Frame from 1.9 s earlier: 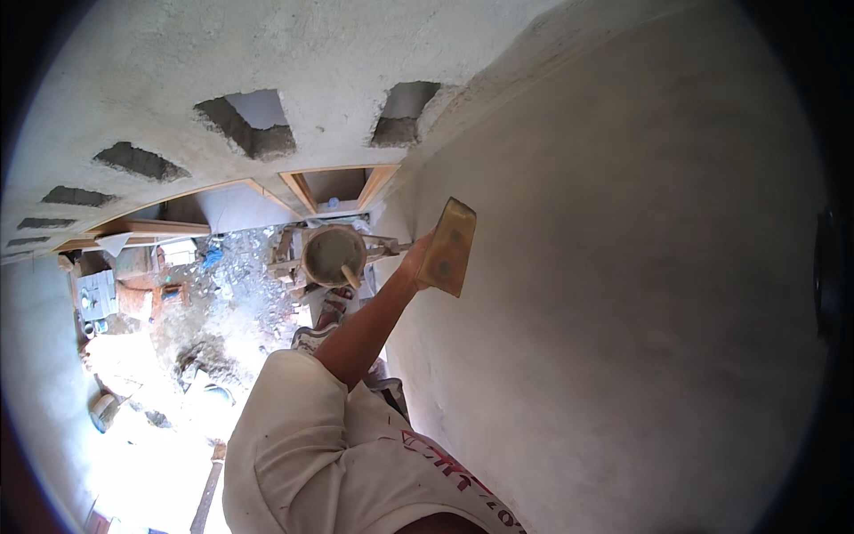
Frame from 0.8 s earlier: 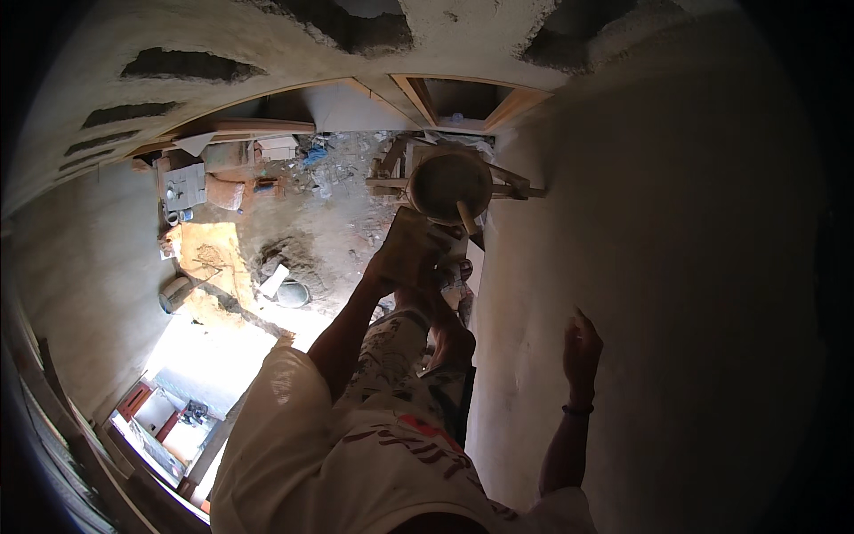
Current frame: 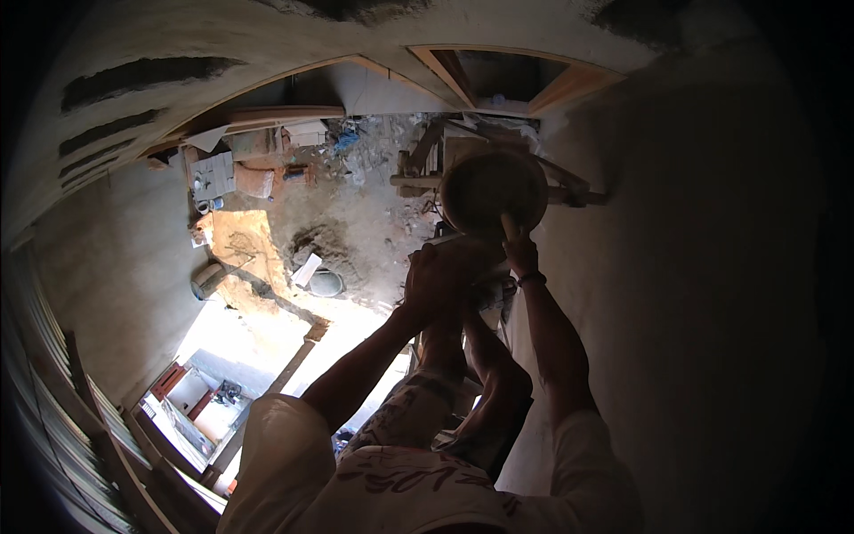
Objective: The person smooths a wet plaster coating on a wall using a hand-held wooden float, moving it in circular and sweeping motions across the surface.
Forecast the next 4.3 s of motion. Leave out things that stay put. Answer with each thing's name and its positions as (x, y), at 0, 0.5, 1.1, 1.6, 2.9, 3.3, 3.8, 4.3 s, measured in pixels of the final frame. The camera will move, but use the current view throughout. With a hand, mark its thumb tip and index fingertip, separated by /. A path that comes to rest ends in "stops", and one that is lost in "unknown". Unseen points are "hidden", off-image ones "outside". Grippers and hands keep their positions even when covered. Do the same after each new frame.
rectangular wooden plastering float: (463, 264) (439, 260) (462, 265) (463, 275) (457, 265) (455, 256) (458, 239) (497, 219)
wooden-handled metal trowel: (507, 220) (510, 207) (511, 220) (516, 220) (501, 217) (505, 221) (505, 230) (505, 248)
left hand: (465, 272)/(473, 256) (431, 263)/(419, 244) (446, 264)/(434, 246) (446, 270)/(436, 253) (444, 256)/(446, 246) (433, 242)/(446, 240) (445, 236)/(453, 231) (473, 195)/(494, 191)
right hand: (501, 242)/(514, 225) (532, 230)/(533, 218) (539, 244)/(530, 222) (544, 244)/(542, 221) (539, 228)/(533, 215) (550, 235)/(544, 224) (559, 271)/(557, 253) (536, 310)/(556, 285)

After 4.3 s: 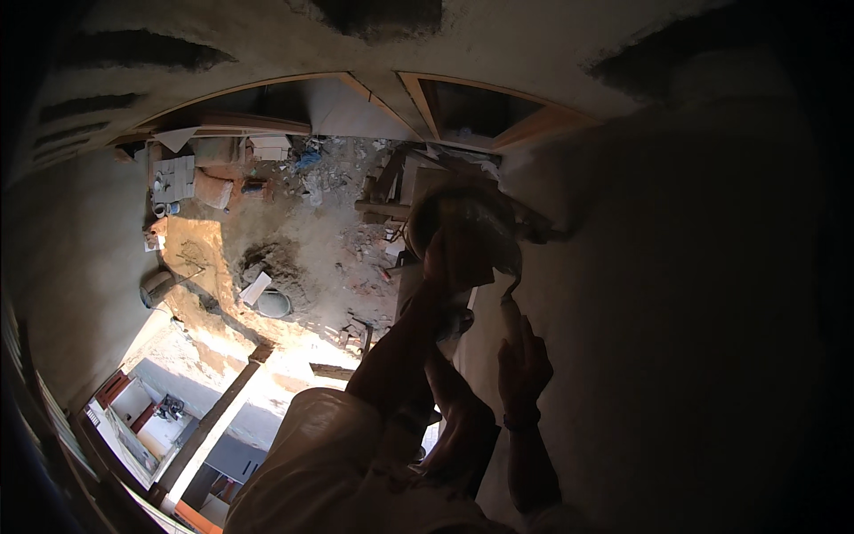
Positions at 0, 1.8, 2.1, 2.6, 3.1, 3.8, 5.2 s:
wooden-handled metal trowel: (510, 287) (542, 517) (542, 517) (542, 517) hidden hidden hidden

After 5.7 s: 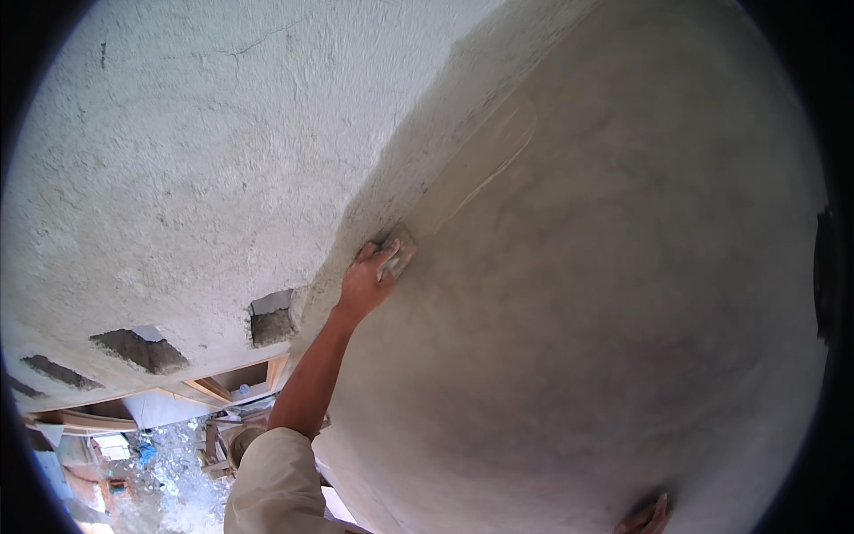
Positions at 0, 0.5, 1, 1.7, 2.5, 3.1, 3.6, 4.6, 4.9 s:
rectangular wooden plastering float: (390, 256) (492, 169) (483, 156) (542, 78) (434, 206) (517, 124) (414, 228) (516, 165) (552, 88)
left hand: (387, 273)/(396, 241) (479, 193)/(491, 149) (472, 176)/(484, 134) (533, 105)/(539, 62) (427, 227)/(434, 185) (511, 125)/(524, 91) (407, 245)/(419, 212) (502, 184)/(516, 134) (558, 91)/(560, 61)

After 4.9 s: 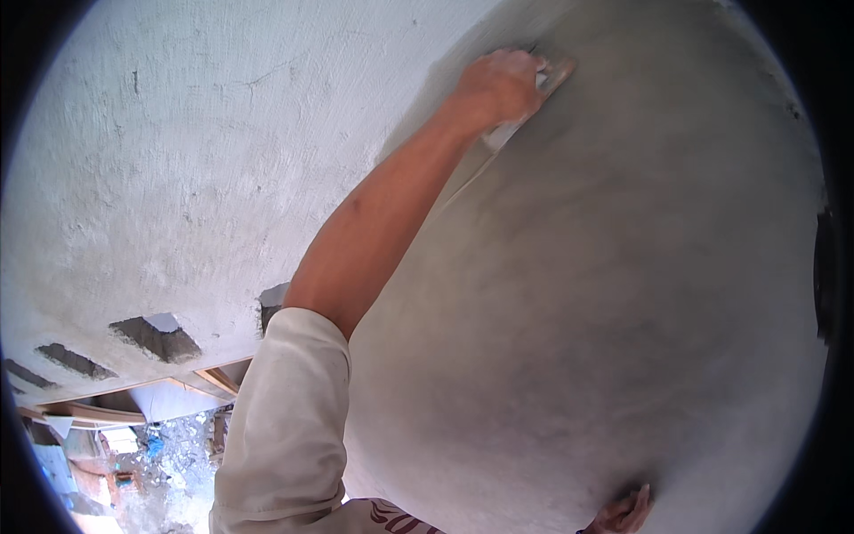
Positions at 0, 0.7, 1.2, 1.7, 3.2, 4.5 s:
rectangular wooden plastering float: (528, 96) (380, 267) (510, 134) (488, 152) (454, 172) (413, 238)
left hand: (533, 99)/(537, 69) (376, 281)/(385, 255) (505, 154)/(517, 105) (481, 164)/(499, 124) (452, 186)/(468, 149) (409, 262)/(417, 227)

